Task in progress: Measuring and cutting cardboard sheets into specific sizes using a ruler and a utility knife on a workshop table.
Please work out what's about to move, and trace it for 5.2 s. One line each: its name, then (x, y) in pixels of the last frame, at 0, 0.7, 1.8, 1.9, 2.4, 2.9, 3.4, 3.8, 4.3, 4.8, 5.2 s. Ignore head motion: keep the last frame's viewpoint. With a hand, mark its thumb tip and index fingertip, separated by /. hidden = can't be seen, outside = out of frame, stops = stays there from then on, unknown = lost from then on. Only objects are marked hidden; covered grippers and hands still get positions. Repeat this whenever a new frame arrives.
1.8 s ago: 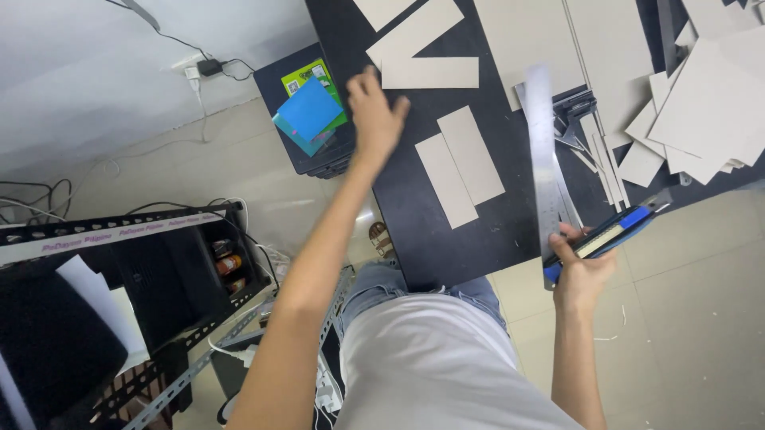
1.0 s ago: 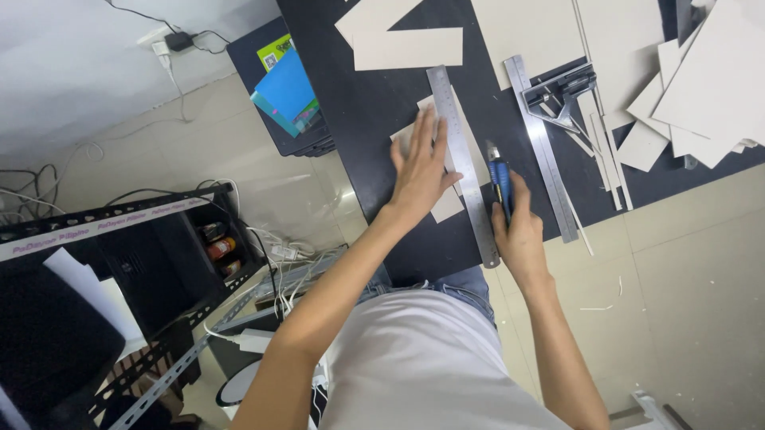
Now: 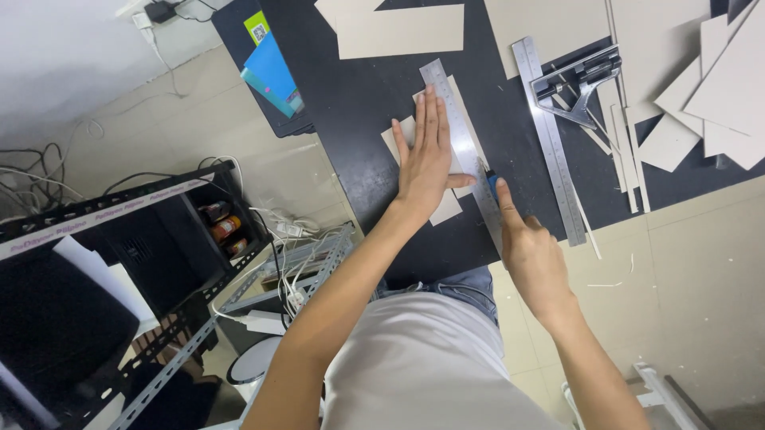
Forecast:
steel ruler: (466, 158) (461, 156) (469, 166) (469, 166) (468, 167) (468, 168) (469, 167) (466, 168) (474, 177) (487, 180) (487, 180)
blue and black utility knife: (495, 189) (491, 185) (490, 185) (504, 221) (454, 106) (475, 103) (468, 146) (526, 218) (523, 140) (639, 163) (547, 170)
small cardboard rectangle: (402, 32) (402, 32) (402, 32) (402, 32) (402, 32) (402, 32) (402, 32) (402, 32) (402, 32) (421, 27) hidden
small cardboard rectangle: (454, 131) (450, 130) (455, 132) (455, 134) (451, 138) (454, 138) (453, 136) (445, 142) (454, 162) outside (387, 36)
small cardboard rectangle: (344, 8) (344, 8) (344, 8) (344, 8) (344, 8) (344, 8) (344, 8) (344, 8) (344, 8) outside hidden
left hand: (474, 185)/(442, 101) (470, 184)/(442, 100) (474, 182)/(444, 100) (472, 183)/(441, 100) (468, 186)/(439, 104) (467, 184)/(439, 104) (468, 183)/(439, 102) (465, 183)/(437, 102) (449, 151)/(436, 81) (406, 61)/outside (403, 65)/(384, 5)
right hand: (510, 227)/(499, 186) (507, 229)/(495, 186) (502, 215)/(491, 170) (524, 255)/(507, 210) (470, 142)/(453, 94) (481, 142)/(472, 92) (484, 182)/(467, 138) (534, 252)/(522, 203) (492, 181)/(515, 167) (577, 183)/(610, 180) (539, 188)/(567, 171)

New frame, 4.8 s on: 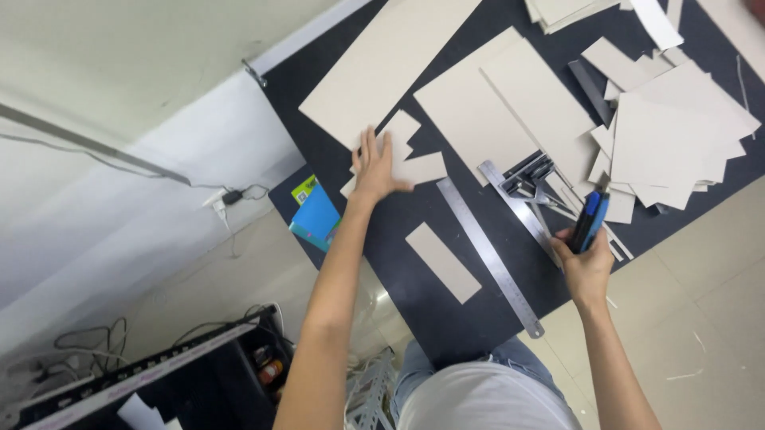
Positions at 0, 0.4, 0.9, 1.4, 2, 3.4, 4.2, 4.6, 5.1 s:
blue and black utility knife: (591, 217) (532, 239) (514, 255) stops
small cardboard rectangle: (385, 158) (396, 178) (463, 279) (465, 325) (443, 325) hidden hidden hidden hidden
small cardboard rectangle: (443, 263) (443, 263) (443, 263) (443, 263) (443, 263) (426, 269) hidden hidden hidden
square cardboard sheet: (663, 141) (663, 141) (663, 141) (663, 141) (663, 141) (663, 141) (692, 141) (739, 141) outside
pile of cardboard scraps: (612, 161) (612, 161) (612, 161) (612, 161) (612, 161) (612, 161) (612, 161) (667, 184) (751, 133)
left hand: (411, 189)/(388, 133) (410, 192)/(391, 162) (450, 286)/(453, 265) (429, 332)/(452, 313) (420, 328)/(409, 302) (446, 275)/(416, 272) (578, 150)/(562, 131) (675, 172)/(609, 148) (660, 181)/(609, 151)
right hand: (552, 239)/(573, 231) (529, 251)/(544, 234) (478, 288)/(479, 258) (496, 336)/(491, 311) (467, 329)/(464, 324) outside (693, 168)/(721, 156) (730, 162)/(736, 153) outside

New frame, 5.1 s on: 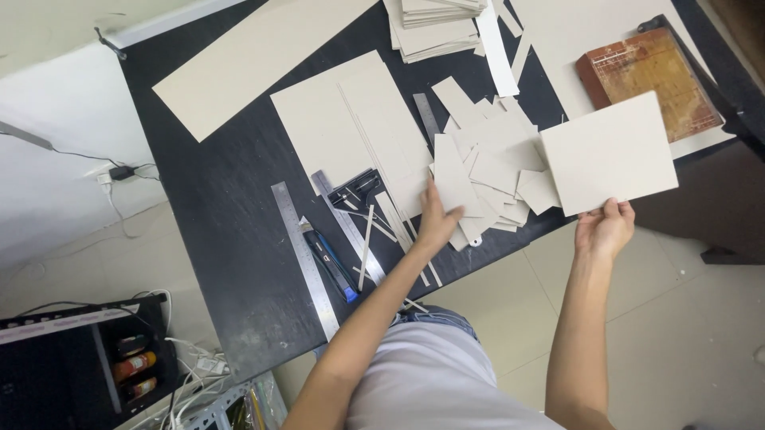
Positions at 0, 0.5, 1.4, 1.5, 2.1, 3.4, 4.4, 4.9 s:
blue and black utility knife: (329, 262) (329, 262) (329, 262) (329, 262) (318, 256) (312, 253) stops
square cardboard sheet: (608, 153) (477, 131) (570, 121) stops
pile of cardboard scraps: (490, 167) (460, 198) (460, 198) (455, 168) (509, 153) (523, 160) stops
ruler with brass stop: (427, 119) (427, 119) (427, 119) (427, 119) (471, 136) (475, 124) stops
bunch of thin cardboard offcuts: (397, 225) (397, 225) (397, 225) (397, 225) (397, 225) (368, 213) (362, 281) (388, 240)
left hand: (462, 207)/(427, 173) (446, 219)/(444, 200) (311, 301)/(310, 298) (320, 288)/(316, 287) (345, 264)/(338, 250) (321, 232)/(319, 231) (284, 273)/(294, 275) (371, 232)/(374, 217)
right hand: (610, 201)/(615, 196) (520, 150)/(524, 139) (570, 158)/(599, 148) (472, 185)/(484, 166) (476, 182)/(482, 164) (375, 237)/(386, 222) (390, 283)/(385, 276) (379, 240)/(375, 244)

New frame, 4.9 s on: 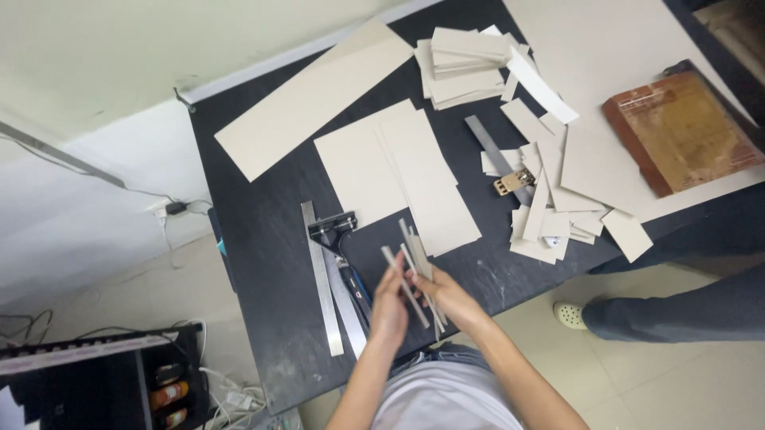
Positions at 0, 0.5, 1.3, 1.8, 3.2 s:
steel ruler: (348, 311) (347, 312) (344, 280) (354, 277) (365, 271)
bunch of thin cardboard offcuts: (418, 275) (633, 193) (625, 177) stops
left hand: (402, 267)/(405, 253) (360, 290)/(320, 272) (381, 276)/(356, 259) (387, 270)/(357, 254) (374, 276)/(371, 260)
right hand: (410, 274)/(405, 278) (584, 174)/(631, 148) (414, 286)/(414, 267) (433, 274)/(433, 259) (400, 255)/(401, 238)

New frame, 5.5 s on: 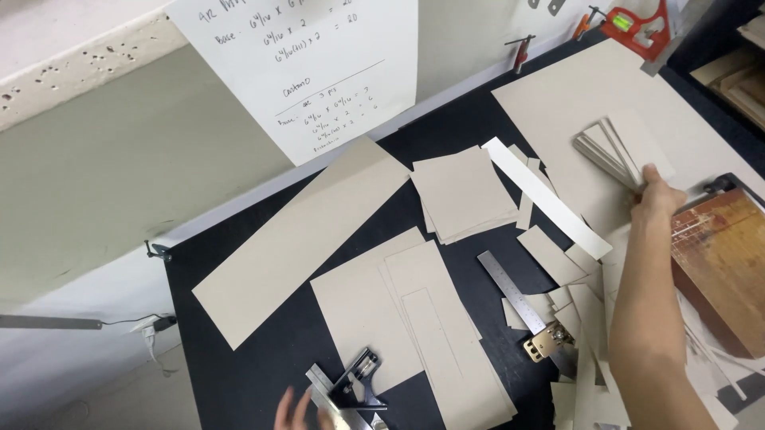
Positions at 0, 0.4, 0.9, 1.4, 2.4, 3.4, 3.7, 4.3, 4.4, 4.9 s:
stack of cardboard rectangles: (619, 153) (632, 162) stops
stack of cardboard squares: (464, 193) (466, 197) (468, 197) outside outside outside outside outside stops
left hand: (338, 389)/(322, 372) (437, 231)/(420, 213) (421, 238)/(399, 217) outside outside outside outside outside outside outside
right hand: (642, 159)/(671, 183) (496, 170)/(509, 182) (485, 200)/(498, 188) outside outside outside outside outside outside outside

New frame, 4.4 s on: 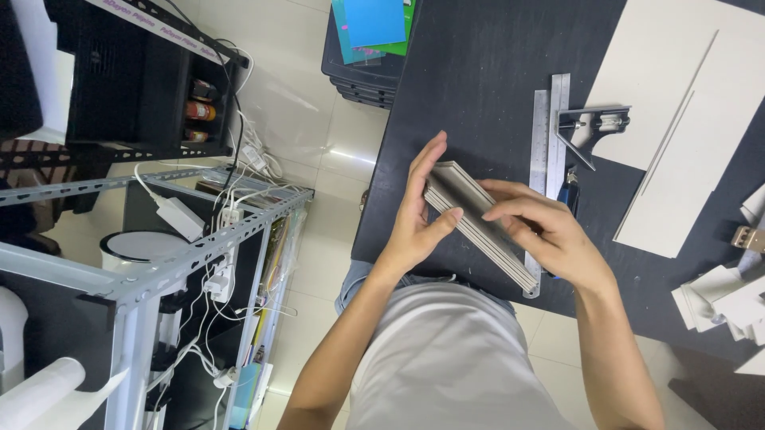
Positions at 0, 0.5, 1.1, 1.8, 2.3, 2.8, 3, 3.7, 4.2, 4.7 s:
square cardboard sheet: outside outside outside outside outside outside outside outside outside (504, 217)
stack of cardboard squares: (483, 232) (481, 233) (478, 233) (477, 232) (470, 209) (546, 185) (642, 230) (622, 263) stops
thin stack of cardboard squares: hidden hidden hidden hidden hidden (495, 243) (488, 237) (470, 219) (478, 170) (502, 224)
left hand: (465, 210)/(444, 139) (463, 211)/(437, 138) (462, 215)/(433, 137) (460, 216)/(426, 136) (470, 221)/(456, 152) (467, 224)/(464, 168) (460, 218)/(461, 185) (454, 201)/(451, 197) (447, 160)/(446, 147) (458, 207)/(456, 190)
right hand: (497, 227)/(481, 215) (493, 234)/(483, 218) (494, 234)/(481, 224) (479, 246)/(472, 226) (480, 212)/(491, 174) (598, 211)/(622, 194) (690, 271)/(686, 268) outside outside (562, 235)/(578, 232)

